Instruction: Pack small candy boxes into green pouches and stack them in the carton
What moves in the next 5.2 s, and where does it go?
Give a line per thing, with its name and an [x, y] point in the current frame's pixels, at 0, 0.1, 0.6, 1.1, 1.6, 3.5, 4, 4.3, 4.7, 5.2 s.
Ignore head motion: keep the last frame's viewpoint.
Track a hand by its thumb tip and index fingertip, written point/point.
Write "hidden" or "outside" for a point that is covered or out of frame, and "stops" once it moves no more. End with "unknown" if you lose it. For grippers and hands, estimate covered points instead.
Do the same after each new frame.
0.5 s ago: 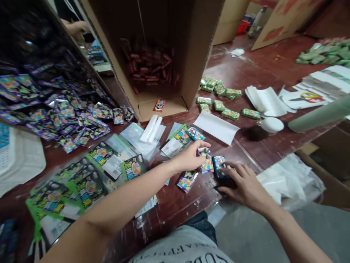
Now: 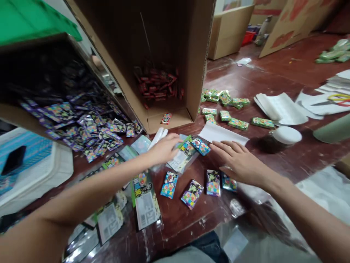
green printed pouch: [145, 199] [145, 199] [145, 199] [145, 199] [145, 199] [145, 199] [148, 213] [128, 223] [138, 221] [146, 223]
blue candy box: [170, 185] [170, 185] [170, 185] [170, 185] [170, 185] [170, 185] [170, 185] [171, 208] [167, 205] [169, 217]
purple candy box: [192, 194] [192, 194] [192, 194] [192, 194] [192, 194] [192, 194] [182, 194] [185, 214] [185, 223] [184, 224]
blue candy box: [201, 146] [201, 146] [192, 148] [195, 158] stops
purple candy box: hidden hidden hidden [133, 128] [198, 156] [210, 156] stops
left hand: [178, 149]/[184, 144] [163, 141]/[170, 136] [129, 137]/[131, 126] [136, 133]/[133, 118] [198, 167]/[198, 140] [113, 260]/[136, 235] [142, 226]/[159, 200] [135, 241]/[133, 202] [144, 239]/[142, 202] [153, 240]/[149, 203]
right hand: [220, 166]/[209, 148] [218, 155]/[200, 146] [187, 145]/[190, 138] [202, 140]/[205, 137] [197, 173]/[199, 143] [213, 202]/[218, 169] [171, 200]/[172, 171] [174, 225]/[165, 195] [172, 220]/[161, 196] [172, 237]/[159, 207]

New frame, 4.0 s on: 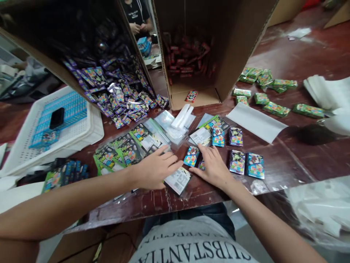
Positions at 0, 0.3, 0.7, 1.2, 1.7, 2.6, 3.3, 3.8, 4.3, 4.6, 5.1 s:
green printed pouch: [171, 174] [153, 179] [160, 180] [167, 183] [171, 180] [175, 181] [174, 184] [174, 186] [174, 186] [174, 186] [174, 180]
blue candy box: [191, 156] [193, 174] [187, 171] [190, 180] hidden hidden hidden hidden hidden hidden hidden
purple candy box: [202, 165] [206, 181] [204, 188] [203, 188] [199, 180] hidden hidden hidden hidden hidden hidden
red candy box: [191, 96] [191, 96] [191, 96] [191, 96] [191, 96] [191, 96] [196, 88] [213, 163] [208, 163] [207, 167] [211, 175]
green candy box: hidden hidden hidden hidden hidden hidden [244, 97] [254, 102] [224, 161] [223, 163] [225, 174]
left hand: [166, 182]/[183, 165] [159, 193]/[158, 163] [166, 193]/[166, 165] [173, 196]/[172, 166] [178, 196]/[178, 167] [180, 194]/[179, 166] [196, 91]/[194, 85] [207, 156]/[220, 160] [209, 174]/[209, 152] [206, 177]/[208, 156] [188, 201]/[187, 158]
right hand: [192, 168]/[197, 142] [196, 186]/[190, 161] [193, 183]/[185, 162] [192, 196]/[183, 170] [207, 192]/[199, 170] [196, 195]/[197, 172] [236, 89]/[245, 84] [260, 93]/[253, 91] [230, 158]/[232, 148] [224, 175]/[213, 153] [218, 186]/[205, 159]

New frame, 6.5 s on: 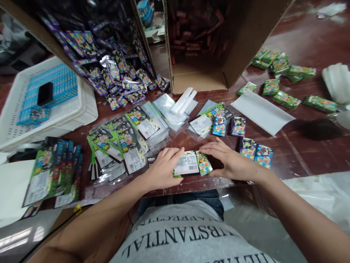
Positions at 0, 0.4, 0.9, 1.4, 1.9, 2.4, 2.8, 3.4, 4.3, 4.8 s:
green printed pouch: [176, 164] [179, 159] [180, 157] [180, 162] [182, 158] [181, 170] [173, 179] [170, 176] [166, 152] [166, 152]
green candy box: [203, 163] [199, 150] hidden hidden hidden hidden hidden hidden hidden hidden
curled white sticker sheet: [184, 101] [184, 101] [184, 101] [184, 101] [184, 101] [184, 101] [184, 101] [184, 101] [180, 106] [180, 112]
left hand: [180, 177]/[186, 150] [185, 170]/[182, 140] [190, 166]/[181, 137] [188, 174]/[188, 141] [178, 157]/[174, 138] [172, 201]/[162, 158] [169, 158]/[164, 146] [162, 144]/[163, 145] [167, 137]/[169, 138] [173, 100]/[170, 96]
right hand: [210, 174]/[199, 152] [202, 166]/[197, 141] [201, 157]/[204, 157] [204, 165]/[210, 161] [190, 145]/[194, 136] [187, 153]/[185, 142] [182, 155]/[185, 144] [177, 146]/[176, 147] [184, 99]/[177, 97] [179, 95]/[179, 97]

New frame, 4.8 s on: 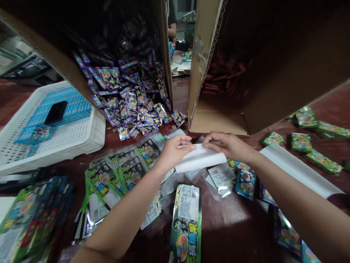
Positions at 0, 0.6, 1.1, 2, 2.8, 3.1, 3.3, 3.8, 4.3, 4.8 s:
green printed pouch: [185, 224] [185, 224] [185, 224] [190, 243] outside outside [175, 212] outside outside outside
curled white sticker sheet: [201, 159] [205, 158] [201, 158] hidden [230, 183] stops
left hand: [196, 146]/[191, 139] [194, 150]/[186, 135] [187, 155]/[184, 141] [191, 199]/[191, 199] [194, 224]/[189, 222] [165, 229]/[174, 206] [151, 214]/[151, 184] [191, 259]/[185, 222] [182, 247]/[185, 224] [195, 237]/[192, 212]
right hand: [206, 147]/[205, 147] [202, 148]/[200, 131] [206, 152]/[203, 133] [207, 193]/[202, 166] [196, 223]/[196, 188] [222, 251]/[243, 207] outside/[253, 229] [215, 252]/[252, 222] [204, 249]/[214, 206] [220, 249]/[230, 198]

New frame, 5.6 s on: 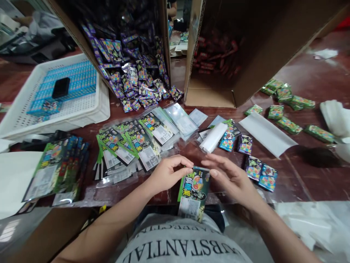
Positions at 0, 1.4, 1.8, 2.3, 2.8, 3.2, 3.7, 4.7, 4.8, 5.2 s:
green printed pouch: [194, 194] [139, 192] [18, 172] [32, 165] stops
purple candy box: [245, 144] [245, 144] [245, 144] [245, 144] [245, 144] [245, 144] [245, 144] [239, 143] [237, 142] [247, 143]
green printed pouch: [142, 145] [142, 145] [142, 145] [142, 145] [155, 165] [153, 173] [157, 162] [169, 167] [169, 167] [173, 170]
left hand: [191, 171]/[192, 170] [132, 192]/[126, 163] [48, 164]/outside [130, 152]/[127, 147] [151, 162]/[155, 166] [155, 166]/[158, 168] [153, 151]/[156, 146] [174, 168]/[199, 169] [180, 171]/[201, 176] [174, 174]/[195, 167]
right hand: [213, 171]/[209, 157] [135, 167]/[144, 159] [122, 168]/[116, 143] [165, 169]/[158, 169] [157, 153]/[153, 150] [157, 157]/[164, 159] [157, 150]/[161, 143] [231, 151]/[233, 126] [228, 152]/[232, 126] [236, 150]/[241, 127]

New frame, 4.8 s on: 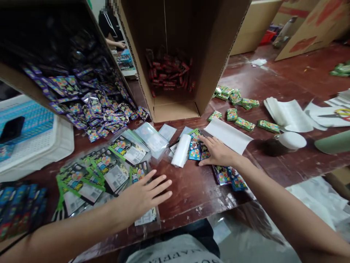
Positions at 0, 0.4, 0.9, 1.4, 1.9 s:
blue candy box: [195, 150] [200, 151] [180, 201] hidden hidden
purple candy box: [206, 151] [211, 153] [190, 208] [177, 203] [178, 208]
green printed pouch: [143, 194] [149, 197] [152, 199] [151, 204] [156, 206]
left hand: [152, 198]/[174, 198] [146, 203]/[166, 189] [154, 218]/[162, 184] [157, 222]/[163, 190] [160, 222]/[166, 190]
right hand: [199, 164]/[198, 137] [203, 161]/[201, 138] [182, 213]/[173, 187] [186, 212]/[177, 191] [184, 220]/[175, 194]

